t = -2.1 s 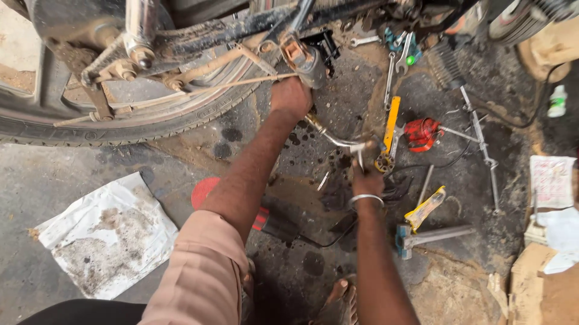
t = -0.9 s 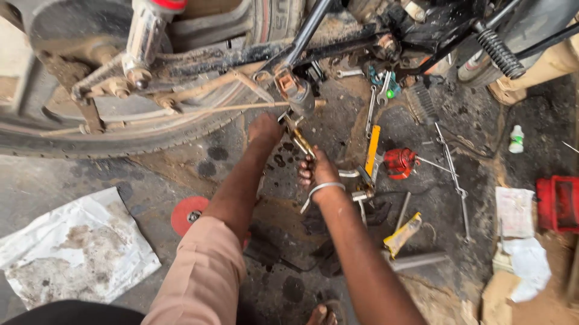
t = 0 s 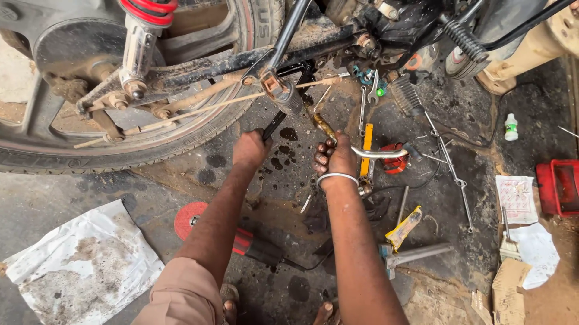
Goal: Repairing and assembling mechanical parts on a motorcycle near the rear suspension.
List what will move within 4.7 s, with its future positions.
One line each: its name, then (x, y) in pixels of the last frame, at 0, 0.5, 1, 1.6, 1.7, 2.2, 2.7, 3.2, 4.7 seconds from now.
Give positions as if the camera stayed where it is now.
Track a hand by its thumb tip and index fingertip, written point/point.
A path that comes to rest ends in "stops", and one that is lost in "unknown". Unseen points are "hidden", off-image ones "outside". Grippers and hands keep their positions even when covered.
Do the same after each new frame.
chrome brake pedal with brass-coloured shaft: (371, 154) (367, 161) (360, 131) (377, 83) (373, 82) (378, 86) (379, 88) (377, 87) (377, 100)
black metal centre stand: (284, 112) (283, 111) (282, 113) (294, 98) (293, 96) (298, 97) (298, 96) (298, 97) (295, 91)
right hand: (341, 132)/(333, 145) (337, 141)/(327, 152) (335, 126)/(322, 130) (351, 103)/(339, 108) (350, 104)/(337, 108) (361, 107)/(345, 109) (356, 108)/(341, 109) (357, 103)/(340, 105) (334, 92)/(326, 102)

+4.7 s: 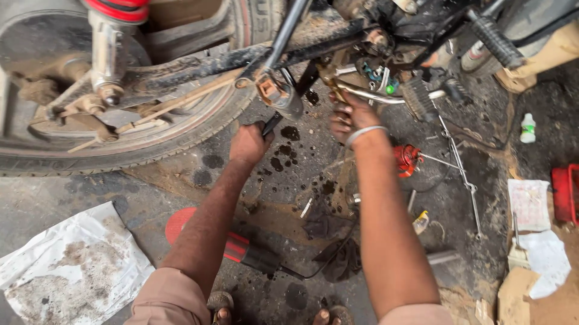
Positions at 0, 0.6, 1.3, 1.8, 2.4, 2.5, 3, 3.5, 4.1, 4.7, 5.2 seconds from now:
chrome brake pedal with brass-coloured shaft: (389, 100) (393, 88) (395, 109) (393, 90) (392, 87) (392, 90) (391, 95) (390, 92) (387, 92) (389, 94) (386, 97)
black metal centre stand: (301, 87) (305, 87) (305, 87) (305, 88) (306, 90) (307, 90) (305, 95) (302, 92) (306, 88) (311, 90) (304, 101)
left hand: (270, 134)/(265, 132) (268, 136)/(263, 133) (269, 135)/(263, 132) (269, 134)/(262, 131) (273, 136)/(266, 134) (273, 137)/(267, 133) (275, 141)/(268, 138) (272, 137)/(263, 133) (274, 135)/(264, 138) (280, 140)/(272, 139) (287, 132)/(276, 136)
right hand: (343, 90)/(334, 101) (354, 89)/(345, 97) (344, 93)/(335, 101) (356, 90)/(347, 99) (351, 87)/(341, 99) (350, 84)/(343, 97) (347, 82)/(342, 96) (346, 81)/(340, 96) (344, 83)/(338, 100) (363, 78)/(338, 100) (346, 91)/(338, 103)

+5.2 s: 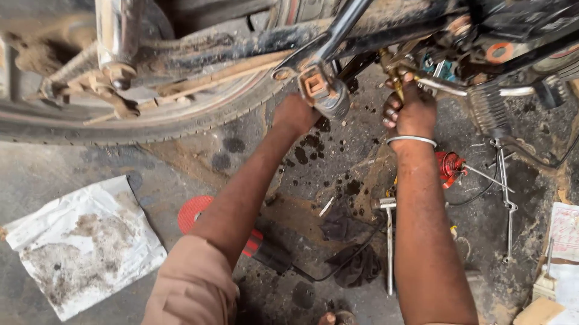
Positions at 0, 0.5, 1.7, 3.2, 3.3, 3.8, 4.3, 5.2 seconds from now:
black metal centre stand: (348, 74) (346, 70) (319, 90) (329, 88) (327, 90) (329, 103) (368, 86) (368, 86)
dark rag: (355, 265) (355, 265) (355, 265) (355, 265) (355, 265) (355, 265) (393, 269) (386, 262)
left hand: (321, 109)/(306, 111) (321, 112)/(307, 113) (321, 107)/(309, 107) (332, 106)/(320, 90) (333, 102)/(320, 95) (322, 116)/(314, 101) (399, 244)/(397, 234) (419, 260)/(422, 213)
right hand: (408, 75)/(392, 88) (458, 77)/(425, 80) (452, 81)/(426, 83) (437, 104)/(421, 97) (396, 129)/(391, 132) (416, 259)/(417, 240) (406, 264)/(399, 250) (482, 270)/(422, 235)

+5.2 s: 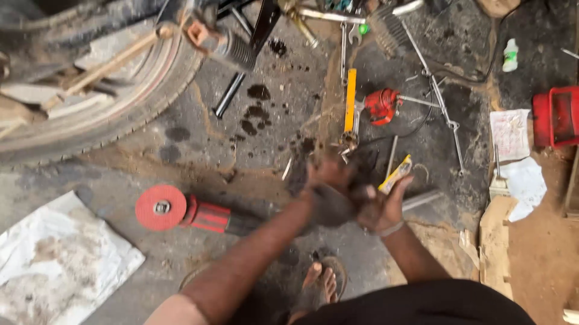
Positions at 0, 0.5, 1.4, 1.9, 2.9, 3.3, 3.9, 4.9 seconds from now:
black metal centre stand: (256, 45) (256, 45) (256, 45) (256, 45) (239, 54) (246, 67) (227, 81) (225, 83)
mallet with silver handle: (347, 149) (347, 149) (306, 101) (288, 93) (324, 100) (310, 101) (300, 96) (299, 91)
dark rag: (335, 203) (320, 174) (265, 175) stops
left hand: (365, 193)/(355, 153) (299, 166)/(296, 156) (170, 159)/(168, 139) (186, 165)/(184, 142) (202, 117)/(212, 102) (228, 119)/(221, 111) (227, 95)/(214, 103) (229, 101)/(218, 113)
right hand: (417, 181)/(358, 170) (383, 170)/(397, 155) (293, 120)/(296, 142) (256, 95)/(247, 116) (301, 99)/(289, 122) (287, 103)/(278, 126) (281, 95)/(268, 119) (276, 86)/(259, 106)

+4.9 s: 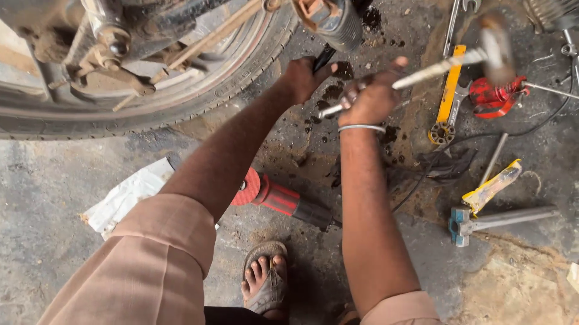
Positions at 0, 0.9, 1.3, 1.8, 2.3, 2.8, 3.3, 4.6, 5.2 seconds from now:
black metal centre stand: (331, 47) (326, 49) (322, 52) (334, 39) (342, 29) (346, 22) (347, 19) (326, 35) (327, 37)
mallet with silver handle: (436, 70) (428, 77) (421, 64) (419, 77) (434, 65) (387, 49) (413, 66) (433, 79) (445, 73)
left hand: (333, 69)/(318, 80) (321, 64)/(301, 73) (312, 72)/(294, 75) (320, 71)/(301, 82) (321, 66)/(305, 76) (323, 70)/(303, 79) (318, 68)/(294, 80) (317, 60)/(305, 65) (302, 71)/(293, 63)
right hand: (399, 58)/(371, 81) (391, 70)/(366, 89) (380, 65)/(366, 77) (380, 66)/(360, 83) (416, 87)/(381, 90) (383, 80)/(354, 81) (402, 84)/(363, 87) (429, 100)/(382, 91) (433, 90)/(387, 91)

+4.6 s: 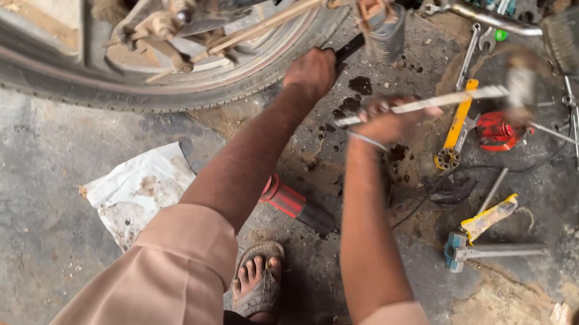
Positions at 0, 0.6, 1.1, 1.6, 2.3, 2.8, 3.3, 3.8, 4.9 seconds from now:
chrome brake pedal with brass-coloured shaft: (520, 29) (520, 29) (520, 29) (520, 29) (520, 29) (520, 29) (520, 29) (520, 29) (495, 46)
black metal centre stand: (355, 43) (355, 46) (367, 37) (367, 29) (378, 19) (376, 16) (383, 9) (374, 6) (349, 63)
mallet with silver handle: (448, 99) (459, 94) (463, 92) (447, 104) (413, 60) (444, 77) (422, 67) (411, 105) (394, 145)
left hand: (338, 67)/(324, 69) (321, 75)/(314, 66) (337, 71)/(318, 75) (338, 68)/(320, 74) (317, 74)/(312, 77) (331, 61)/(317, 66) (315, 67)/(308, 71) (342, 71)/(319, 68) (344, 78)/(334, 86)
right hand: (441, 118)/(398, 104) (445, 109)/(402, 104) (461, 111)/(413, 114) (447, 120)/(402, 124) (410, 96)/(376, 85) (416, 84)/(382, 85) (403, 80)/(369, 87) (412, 117)/(394, 130) (432, 13)/(435, 7)

